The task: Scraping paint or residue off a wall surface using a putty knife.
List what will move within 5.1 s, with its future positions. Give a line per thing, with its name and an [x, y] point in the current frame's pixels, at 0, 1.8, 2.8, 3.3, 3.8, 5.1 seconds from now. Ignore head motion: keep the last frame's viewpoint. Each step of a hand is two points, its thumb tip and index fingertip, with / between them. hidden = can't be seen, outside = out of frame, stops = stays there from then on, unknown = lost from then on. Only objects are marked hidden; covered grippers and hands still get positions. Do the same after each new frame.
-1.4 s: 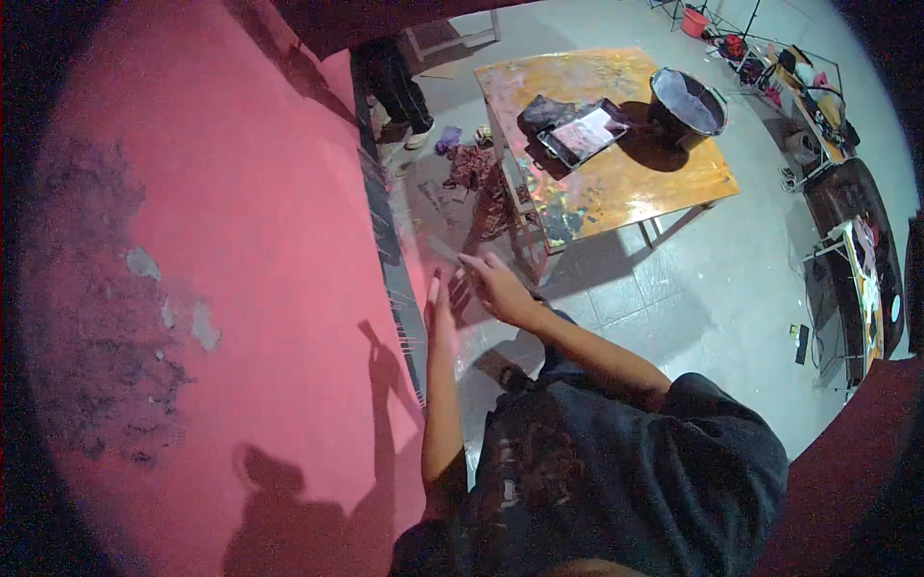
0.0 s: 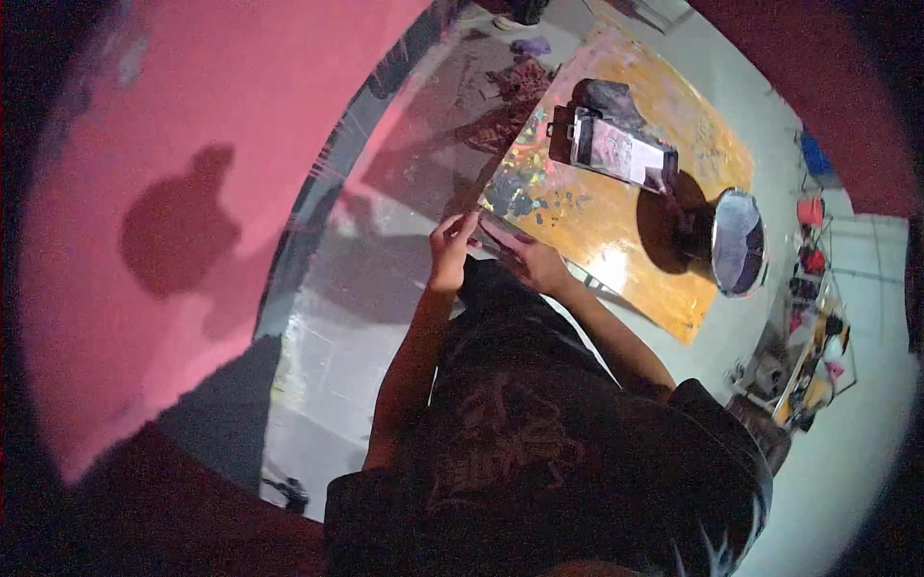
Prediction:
metal putty knife: [500, 235] [521, 215] [514, 203] [588, 209] [413, 204] [327, 101]
left hand: [471, 217]/[474, 217] [496, 218]/[491, 214] [501, 195]/[500, 202] [424, 322]/[423, 323] [422, 378]/[420, 377] [228, 226]/[235, 214]
right hand: [503, 258]/[487, 224] [525, 241]/[511, 221] [521, 215]/[512, 201] [590, 218]/[586, 206] [437, 215]/[422, 195] [322, 113]/[320, 96]

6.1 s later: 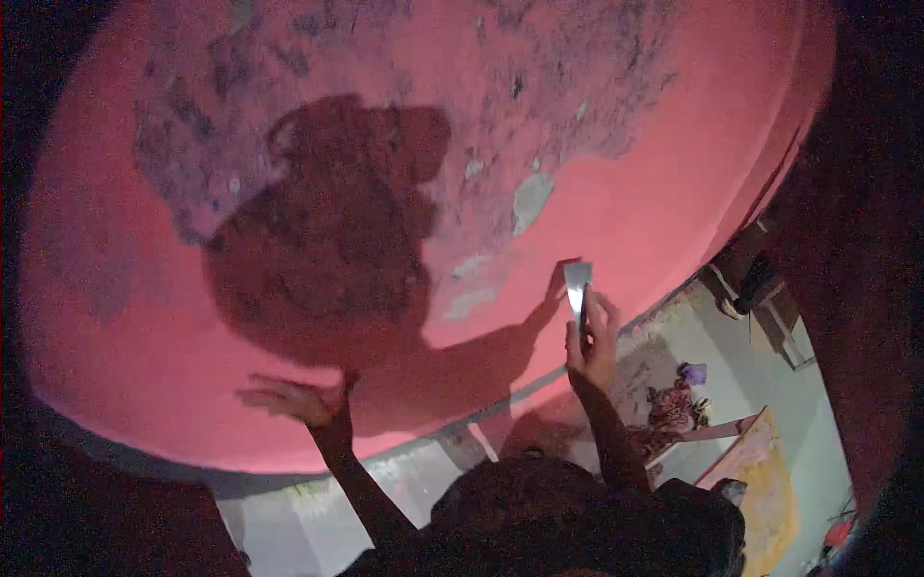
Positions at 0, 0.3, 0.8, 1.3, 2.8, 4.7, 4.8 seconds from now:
metal putty knife: [579, 297] [574, 257] [506, 215] [499, 192] [486, 207] [624, 389] [614, 404]
left hand: [345, 371]/[249, 381] [348, 396]/[329, 384] [351, 383]/[316, 376] [350, 379]/[301, 375] [345, 379]/[300, 364] [320, 389]/[286, 401] [310, 368]/[269, 385]
right hand: [576, 321]/[587, 288] [569, 295]/[573, 249] [510, 275]/[504, 211] [493, 259]/[497, 187] [474, 263]/[494, 195] [624, 347]/[633, 335] [619, 404]/[624, 394]

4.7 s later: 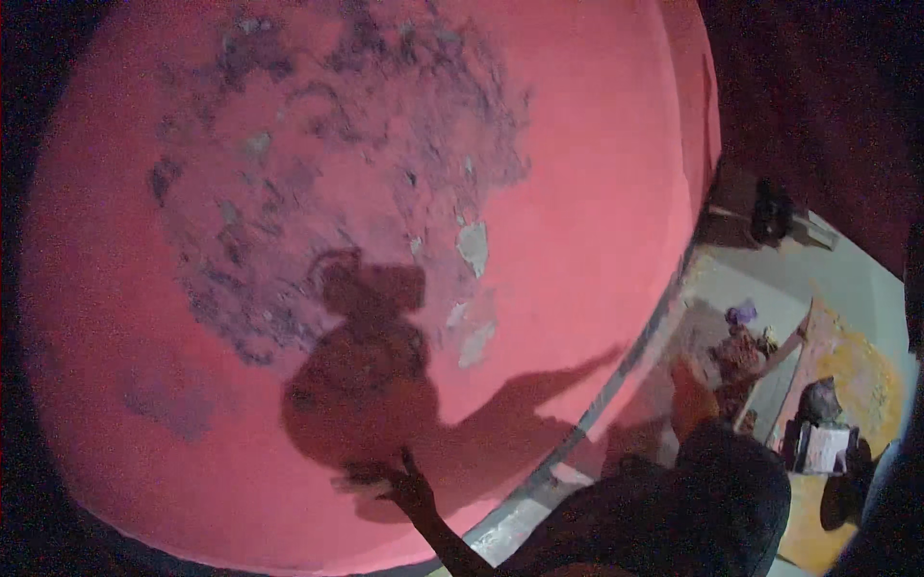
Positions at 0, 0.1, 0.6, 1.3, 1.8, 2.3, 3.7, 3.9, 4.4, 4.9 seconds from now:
metal putty knife: [680, 362] [679, 381] [669, 449] [664, 383] [752, 504] [721, 524] [724, 541] stops
left hand: [404, 466]/[376, 483] [389, 448]/[357, 473] [325, 255]/[253, 237] [580, 405]/[582, 397] [553, 463]/[547, 464] [653, 491]/[659, 484] [726, 525]/[706, 514] stops
right hand: [662, 326]/[665, 311] [684, 378]/[686, 368] [664, 398]/[663, 395] [653, 394]/[661, 379] [736, 494]/[763, 478] [713, 531]/[729, 518] [724, 539]/[713, 551] [722, 540]/[711, 553] [726, 534]/[716, 544] [722, 542]/[710, 554]

